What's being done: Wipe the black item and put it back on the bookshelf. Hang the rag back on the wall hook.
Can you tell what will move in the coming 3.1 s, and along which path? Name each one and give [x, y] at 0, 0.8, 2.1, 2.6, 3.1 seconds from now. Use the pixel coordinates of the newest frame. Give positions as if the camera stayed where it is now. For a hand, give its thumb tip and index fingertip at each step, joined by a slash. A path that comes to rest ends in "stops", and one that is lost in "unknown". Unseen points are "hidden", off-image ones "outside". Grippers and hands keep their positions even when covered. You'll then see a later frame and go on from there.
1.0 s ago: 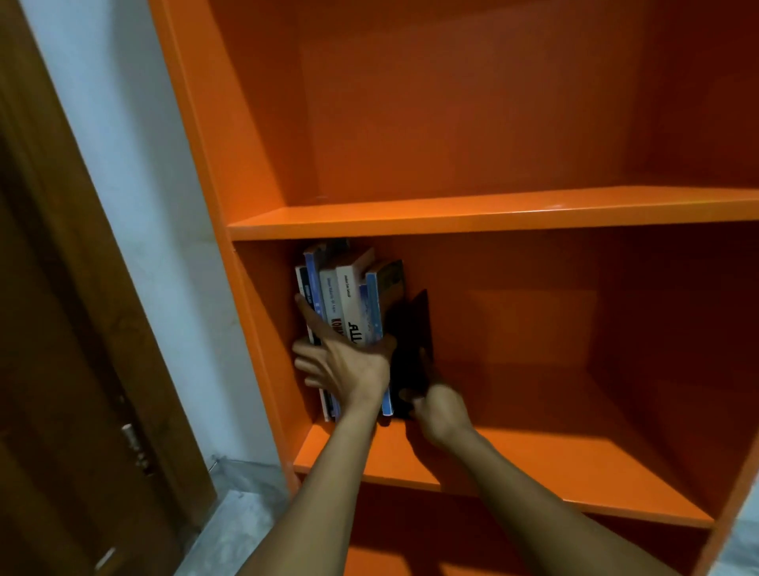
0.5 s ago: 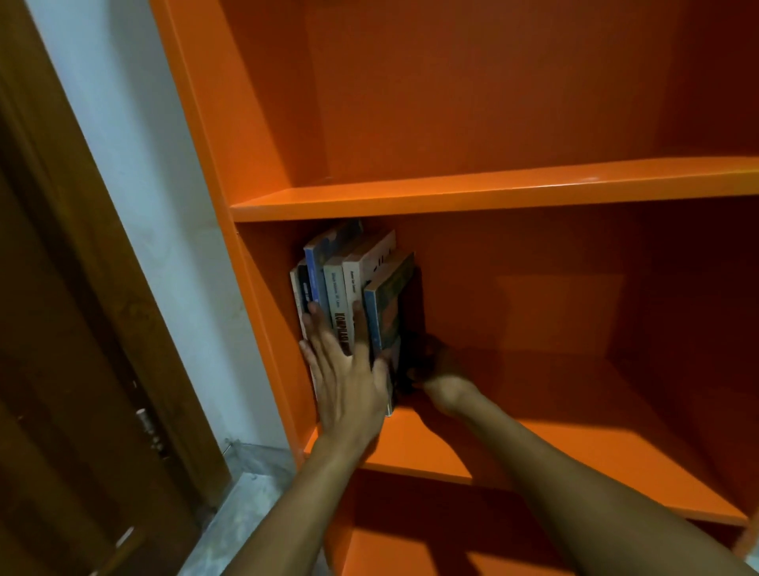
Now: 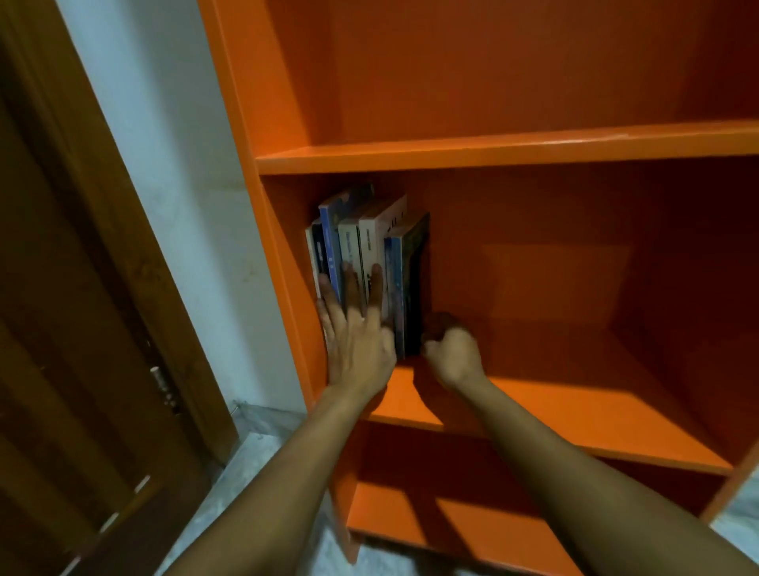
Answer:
flat black item: [416, 297] [416, 340] [416, 340] hidden hidden
left hand: [383, 323]/[371, 267] outside outside unknown
right hand: [431, 340]/[426, 321] outside unknown

